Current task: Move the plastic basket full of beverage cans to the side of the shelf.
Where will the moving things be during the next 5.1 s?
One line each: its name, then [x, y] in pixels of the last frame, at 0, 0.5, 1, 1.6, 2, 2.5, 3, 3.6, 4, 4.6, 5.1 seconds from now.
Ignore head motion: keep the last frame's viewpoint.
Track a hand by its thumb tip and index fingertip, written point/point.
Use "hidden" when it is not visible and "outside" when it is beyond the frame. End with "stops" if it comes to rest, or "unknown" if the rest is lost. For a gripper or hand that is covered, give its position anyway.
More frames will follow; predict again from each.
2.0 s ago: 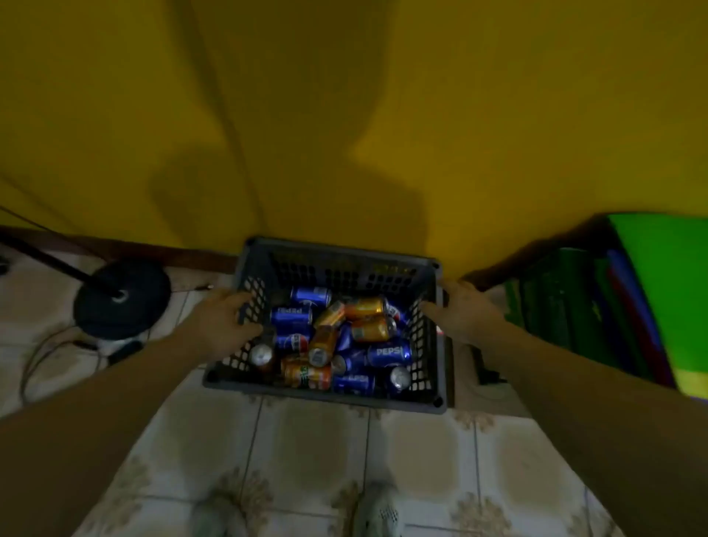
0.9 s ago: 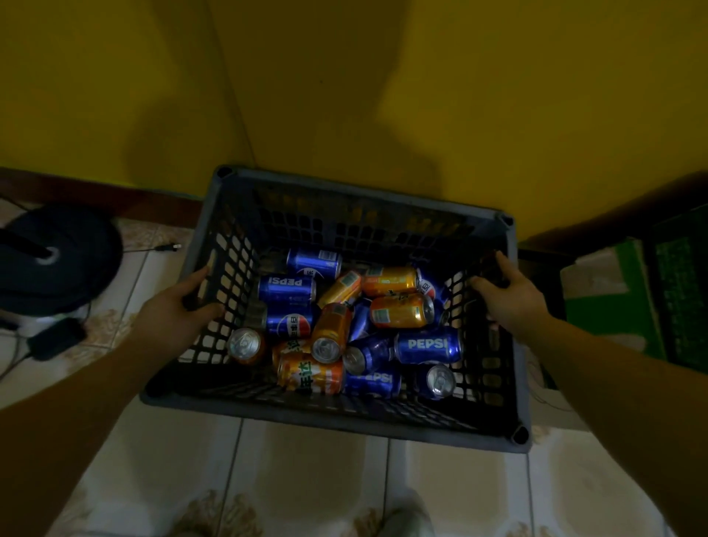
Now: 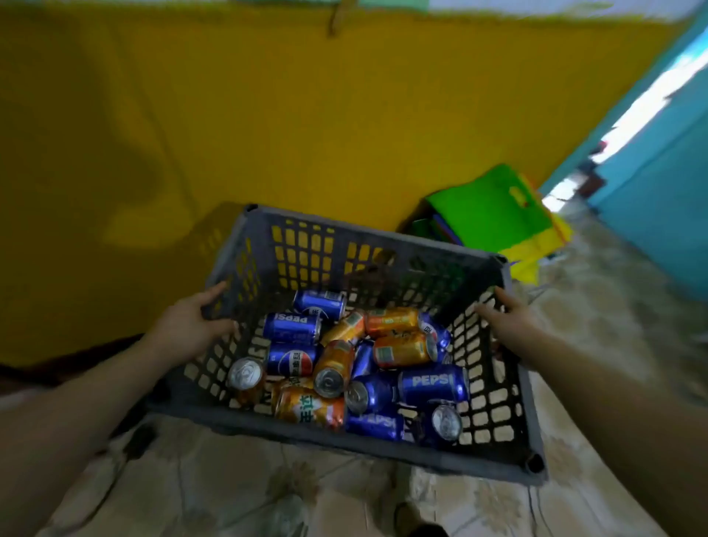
dark gray plastic basket: [354, 349] [611, 456] outside outside hidden hidden hidden hidden hidden hidden hidden
orange soda can: [404, 350] [695, 514] outside hidden hidden hidden hidden hidden hidden hidden hidden
orange soda can: [334, 369] [572, 466] outside outside outside hidden hidden hidden hidden hidden hidden
blue Pepsi can: [371, 393] [601, 530] outside outside outside hidden hidden hidden hidden hidden hidden
blue Pepsi can: [433, 384] outside outside hidden hidden hidden hidden hidden hidden hidden hidden
left hand: [237, 322]/[224, 280] [479, 319]/[484, 255] outside outside unknown
right hand: [473, 304]/[493, 289] outside unknown

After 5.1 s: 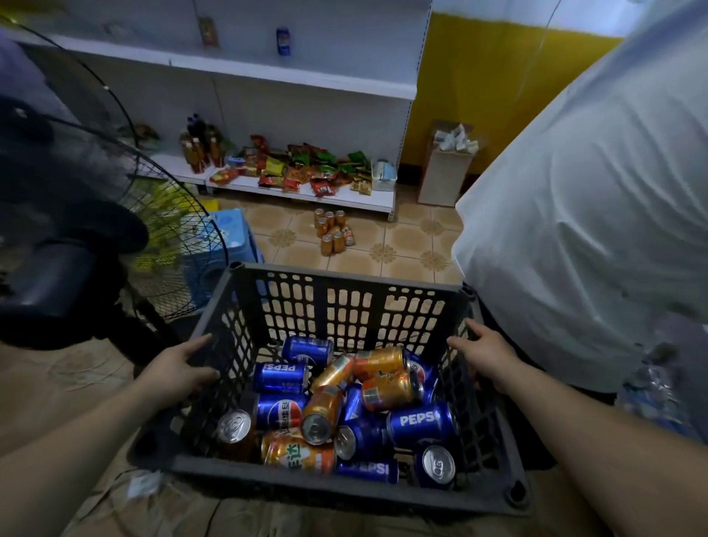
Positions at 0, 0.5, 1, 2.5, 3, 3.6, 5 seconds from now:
dark gray plastic basket: [335, 390] [335, 353] [344, 319] [412, 177] [412, 163] [406, 180] [385, 234]
orange soda can: [392, 390] [385, 345] [392, 312] [438, 160] [432, 146] [418, 165] [384, 227]
orange soda can: [322, 415] [326, 364] [339, 325] [405, 165] [402, 146] [397, 158] [375, 216]
blue Pepsi can: [362, 438] [357, 377] [368, 333] [423, 159] [414, 140] [401, 155] [371, 216]
blue Pepsi can: [420, 425] [406, 367] [410, 329] [449, 158] [436, 145] [415, 168] [376, 231]
left hand: [218, 376]/[209, 334] [245, 328]/[238, 297] [268, 290]/[262, 264] [365, 137]/[362, 127] [371, 123]/[373, 115] [382, 137]/[391, 132] [375, 194]/[386, 191]
right hand: [445, 337]/[465, 316] [434, 308]/[453, 295] [436, 285]/[452, 279] [476, 146]/[489, 147] [469, 141]/[482, 144] [448, 170]/[462, 180] [404, 239]/[416, 246]

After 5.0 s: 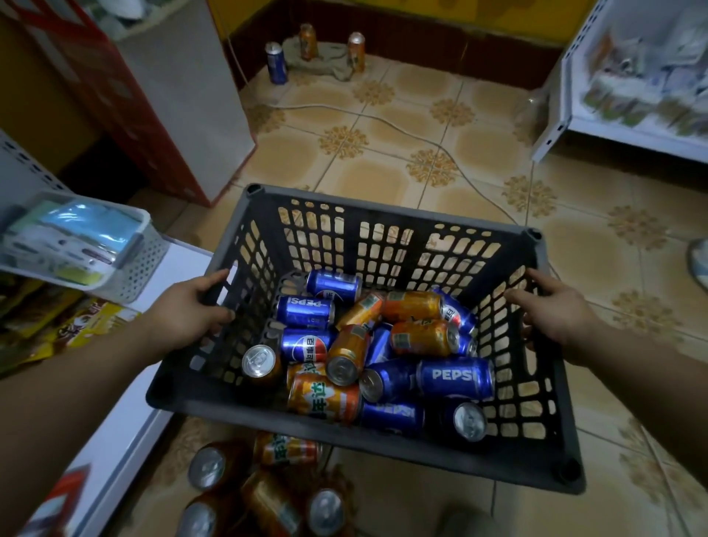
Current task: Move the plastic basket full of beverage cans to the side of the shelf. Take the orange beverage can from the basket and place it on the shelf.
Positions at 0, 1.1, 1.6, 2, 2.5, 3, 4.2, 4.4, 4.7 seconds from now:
dark gray plastic basket: [376, 332] [368, 357] stops
orange soda can: [424, 338] [412, 342] [254, 429] hidden hidden hidden hidden hidden hidden
left hand: [228, 317]/[226, 268] [360, 380]/[350, 341] [317, 443]/[265, 324] unknown
right hand: [509, 291]/[528, 267] [411, 354]/[420, 315] [284, 358]/[281, 246] unknown

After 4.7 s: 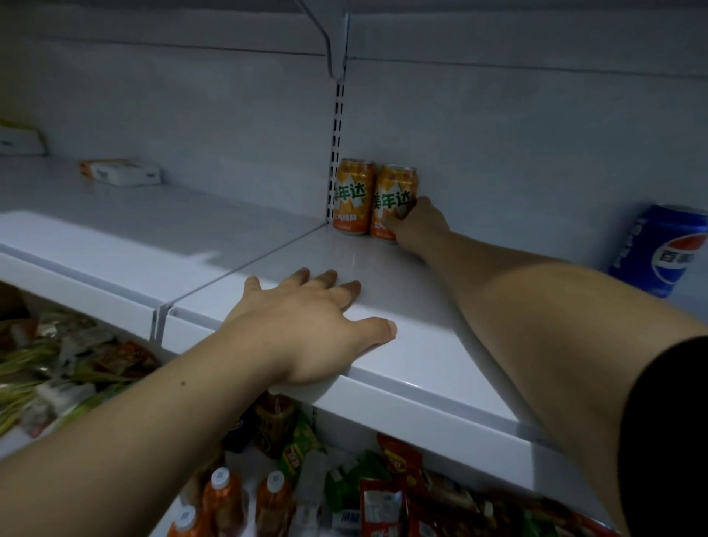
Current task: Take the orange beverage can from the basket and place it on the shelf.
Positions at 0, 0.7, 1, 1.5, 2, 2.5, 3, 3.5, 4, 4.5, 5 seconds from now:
right hand: [384, 213]/[411, 207] outside unknown

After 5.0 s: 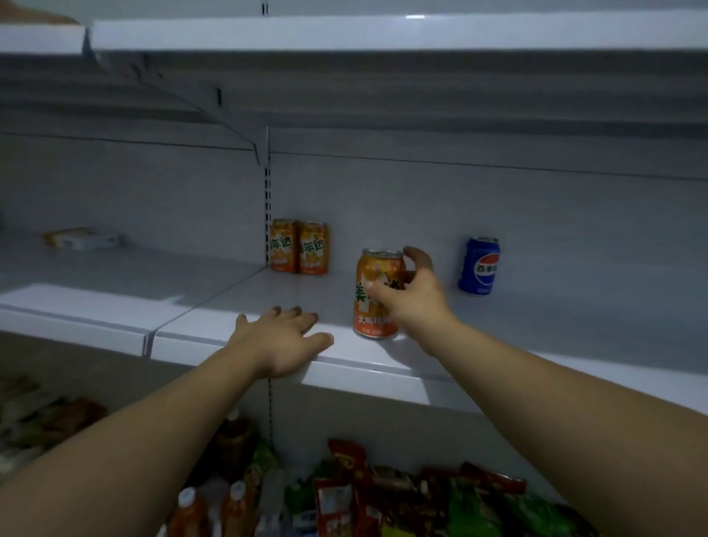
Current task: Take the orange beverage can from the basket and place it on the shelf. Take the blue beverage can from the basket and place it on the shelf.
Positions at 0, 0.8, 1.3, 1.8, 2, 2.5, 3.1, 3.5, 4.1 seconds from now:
orange soda can: [379, 293] [344, 257] [343, 255] stops
left hand: [330, 330]/[318, 307] [331, 329]/[320, 304] [330, 329]/[320, 304] [329, 331]/[320, 302] [332, 329]/[320, 303] [477, 383]/[432, 349] unknown
right hand: [369, 283]/[397, 251] [334, 261]/[358, 235] [333, 284]/[332, 256] [321, 281]/[334, 253] [326, 279]/[340, 252] [572, 350]/[590, 312] unknown

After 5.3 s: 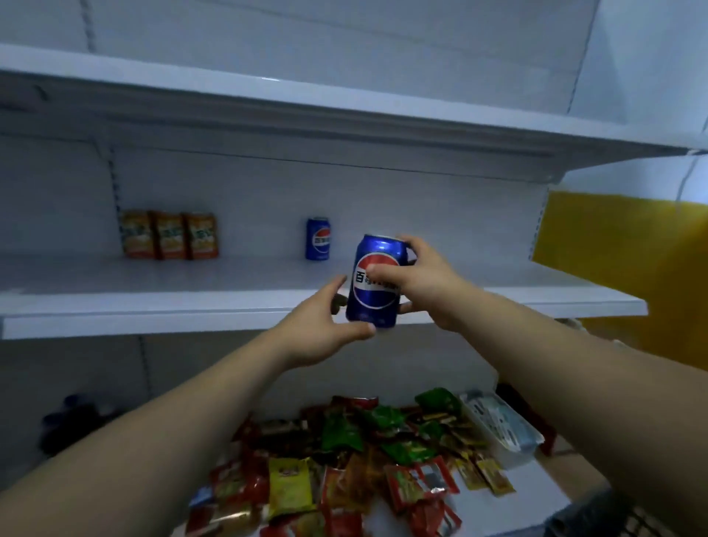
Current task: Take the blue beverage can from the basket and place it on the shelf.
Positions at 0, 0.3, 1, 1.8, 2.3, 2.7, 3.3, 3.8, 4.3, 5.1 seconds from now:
blue Pepsi can: [376, 281] [353, 262] [346, 248] [344, 239] stops
blue Pepsi can: outside outside outside outside outside outside outside outside outside [615, 393]
left hand: [378, 324]/[353, 272] [321, 294]/[306, 285] [329, 293]/[316, 279] [330, 292]/[319, 278] [351, 303]/[336, 294] [586, 454]/[556, 396] outside outside outside [629, 437]/[587, 392]
right hand: [367, 270]/[387, 238] [348, 258]/[366, 228] [339, 256]/[354, 243] [337, 248]/[352, 244] [416, 271]/[436, 259] [591, 370]/[617, 350] outside outside outside [606, 377]/[623, 352]

